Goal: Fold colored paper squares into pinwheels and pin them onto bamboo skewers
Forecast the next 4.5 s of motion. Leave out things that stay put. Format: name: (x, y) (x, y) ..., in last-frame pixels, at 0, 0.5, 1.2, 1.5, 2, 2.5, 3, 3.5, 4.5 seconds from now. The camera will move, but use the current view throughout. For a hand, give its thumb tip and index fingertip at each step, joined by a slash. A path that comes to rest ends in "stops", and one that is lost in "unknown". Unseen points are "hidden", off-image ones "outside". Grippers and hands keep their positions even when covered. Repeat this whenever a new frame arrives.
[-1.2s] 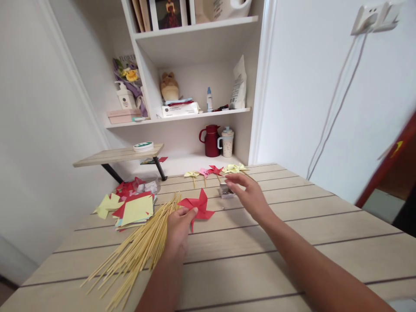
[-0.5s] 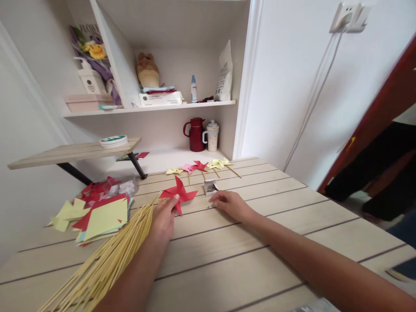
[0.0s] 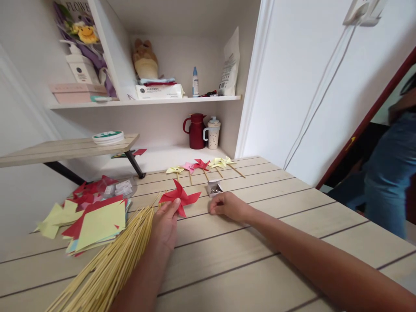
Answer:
red paper pinwheel: (180, 198) (182, 200) (184, 200) (184, 200) (185, 201) (184, 201) (184, 201) (183, 201) (189, 202)
small metal thumbtack: hidden (220, 225) (220, 225) hidden hidden hidden hidden (206, 210) hidden
left hand: (180, 199)/(178, 200) (185, 201)/(182, 201) (184, 202)/(182, 202) (185, 202)/(183, 202) (185, 202)/(182, 202) (184, 202)/(181, 203) (184, 202)/(182, 202) (185, 203)/(183, 206) (190, 204)/(191, 207)
right hand: (214, 213)/(212, 216) (212, 221)/(211, 220) (225, 223)/(221, 225) (224, 225)/(221, 228) (220, 226)/(218, 229) (222, 221)/(219, 227) (225, 218)/(224, 222) (204, 209)/(206, 211) (195, 206)/(199, 209)

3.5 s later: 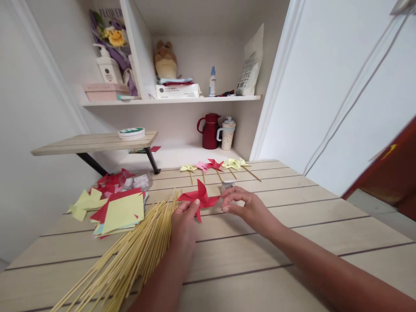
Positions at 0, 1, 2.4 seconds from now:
red paper pinwheel: (200, 198) (206, 199) (215, 199)
left hand: (201, 200)/(199, 203) (207, 202)/(207, 205) (212, 203)/(211, 200)
right hand: (221, 208)/(223, 210) (212, 204)/(215, 208) (218, 203)/(220, 205)

